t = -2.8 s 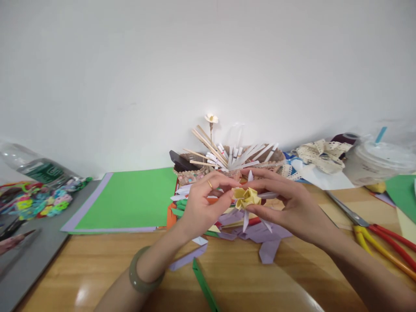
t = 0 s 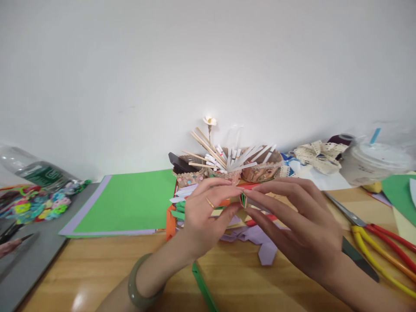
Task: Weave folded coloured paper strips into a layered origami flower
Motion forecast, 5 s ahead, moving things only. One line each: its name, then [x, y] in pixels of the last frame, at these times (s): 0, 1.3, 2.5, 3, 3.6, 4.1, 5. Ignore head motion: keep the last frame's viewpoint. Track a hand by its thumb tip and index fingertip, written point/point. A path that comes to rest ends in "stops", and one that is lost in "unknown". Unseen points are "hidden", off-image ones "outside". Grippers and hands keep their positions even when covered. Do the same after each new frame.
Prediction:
yellow and lilac origami flower: [243, 201] [249, 224] [252, 232] [250, 232] [246, 228] [245, 226] [243, 198]
left hand: [239, 201]/[247, 193] [253, 215]/[239, 210] [248, 214]/[236, 207] [244, 210]/[240, 208] [237, 207]/[237, 209] [240, 204]/[242, 206] [240, 194]/[240, 192]
right hand: [252, 202]/[246, 193] [250, 207]/[251, 211] [248, 210]/[256, 217] [250, 209]/[251, 216] [251, 207]/[248, 213] [252, 203]/[248, 207] [246, 194]/[252, 208]

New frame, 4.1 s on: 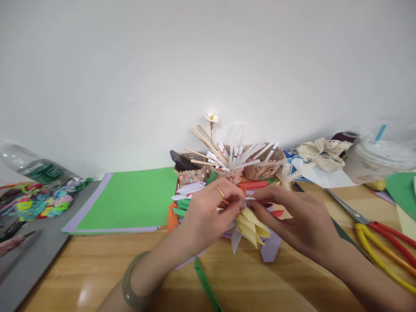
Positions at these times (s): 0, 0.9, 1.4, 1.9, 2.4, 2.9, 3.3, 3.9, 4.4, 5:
yellow and lilac origami flower: [249, 224] [246, 196] [239, 194] [234, 193] [235, 191] [234, 198] [249, 207] [250, 198] stops
left hand: [243, 202]/[246, 203] [243, 192]/[243, 189] [229, 182]/[229, 185] [221, 181]/[223, 184] [221, 180]/[221, 184] [226, 175]/[226, 178] [241, 186]/[238, 190] [249, 201]/[254, 195] [240, 198]/[252, 195] [239, 197]/[247, 192]
right hand: [256, 201]/[251, 204] [250, 192]/[255, 206] [247, 196]/[254, 212] [242, 197]/[250, 214] [242, 198]/[252, 214] [263, 180]/[255, 177] [248, 194]/[248, 189] [255, 191]/[251, 190] [254, 191]/[254, 190] [251, 194]/[252, 192]

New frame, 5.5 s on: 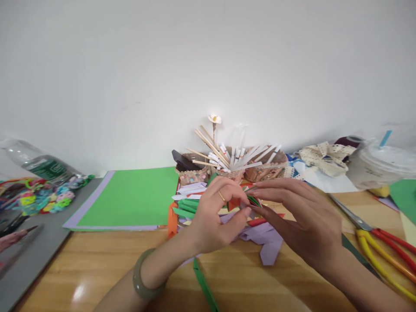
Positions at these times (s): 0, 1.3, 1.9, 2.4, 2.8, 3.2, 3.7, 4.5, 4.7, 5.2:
yellow and lilac origami flower: [252, 205] [254, 240] [255, 233] [253, 231] [249, 226] [248, 221] [252, 209] [244, 196] [242, 196] [241, 193]
left hand: [247, 208]/[250, 208] [253, 221]/[246, 206] [254, 210]/[243, 203] [250, 204]/[245, 205] [241, 205]/[243, 202] [239, 205]/[239, 209] [249, 198]/[252, 190] [233, 189]/[240, 189] [231, 187]/[238, 188] [229, 186]/[235, 187]
right hand: [253, 200]/[252, 196] [252, 216]/[258, 215] [254, 208]/[259, 213] [257, 206]/[258, 213] [261, 207]/[260, 217] [258, 207]/[259, 216] [266, 199]/[259, 206] [251, 197]/[263, 214] stops

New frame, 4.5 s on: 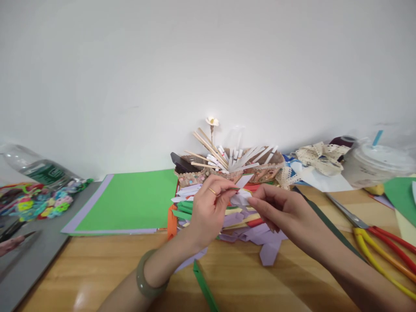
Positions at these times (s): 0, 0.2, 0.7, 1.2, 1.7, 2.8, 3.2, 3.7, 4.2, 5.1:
yellow and lilac origami flower: [242, 197] [240, 196] [238, 194] [231, 181] [250, 208] [246, 205] [245, 205] [247, 206] [255, 221] [255, 234]
left hand: [231, 190]/[237, 190] [229, 188]/[235, 189] [226, 187]/[233, 187] [218, 177]/[221, 179] [240, 195]/[239, 192] [241, 201]/[247, 198] [241, 202]/[248, 196] [241, 201]/[248, 198] [251, 209]/[240, 207] [248, 214]/[240, 203]
right hand: [248, 197]/[260, 214] [244, 197]/[259, 214] [245, 199]/[258, 215] [255, 196]/[270, 213] [255, 190]/[251, 194] [252, 205]/[248, 200] [253, 205]/[248, 201] [256, 204]/[255, 208] [250, 203]/[255, 206] [247, 210]/[252, 213]

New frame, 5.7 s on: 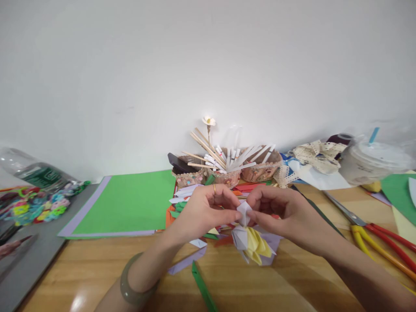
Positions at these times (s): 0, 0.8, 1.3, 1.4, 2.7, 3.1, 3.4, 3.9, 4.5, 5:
yellow and lilac origami flower: [250, 237] [243, 225] [241, 224] [243, 224] [241, 204] [243, 206] [243, 206] [239, 198] [244, 213] [244, 200]
left hand: [248, 215]/[238, 209] [238, 206]/[235, 207] [239, 207]/[231, 208] [237, 196]/[232, 201] [230, 192]/[236, 198] [231, 194]/[237, 200] [230, 195]/[238, 200] [222, 187]/[227, 191] [235, 193]/[235, 192] [242, 204]/[253, 189]
right hand: [243, 211]/[250, 219] [252, 206]/[248, 212] [248, 205]/[245, 210] [250, 204]/[247, 210] [249, 197]/[257, 212] [253, 196]/[262, 212] [256, 195]/[265, 213] [268, 185]/[278, 205] [248, 196]/[247, 199] [251, 200]/[243, 193]

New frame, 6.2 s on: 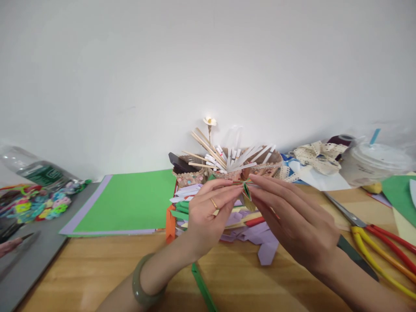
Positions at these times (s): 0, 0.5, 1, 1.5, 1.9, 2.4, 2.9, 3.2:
yellow and lilac origami flower: [246, 194] [247, 194] [244, 207] [243, 234] [244, 226] [246, 228] [242, 224] [241, 219]
left hand: [236, 198]/[249, 189] [235, 196]/[246, 194] [233, 203]/[239, 207] [245, 221]/[238, 213] [245, 212]/[234, 206] [246, 212]/[237, 204] [238, 206]/[237, 207] [237, 200]/[239, 202]
right hand: [256, 201]/[248, 190] [258, 198]/[250, 191] [251, 203]/[252, 215] [243, 216]/[250, 216] [243, 207]/[247, 212] [245, 206]/[247, 212] [250, 205]/[250, 213] [247, 202]/[243, 205]

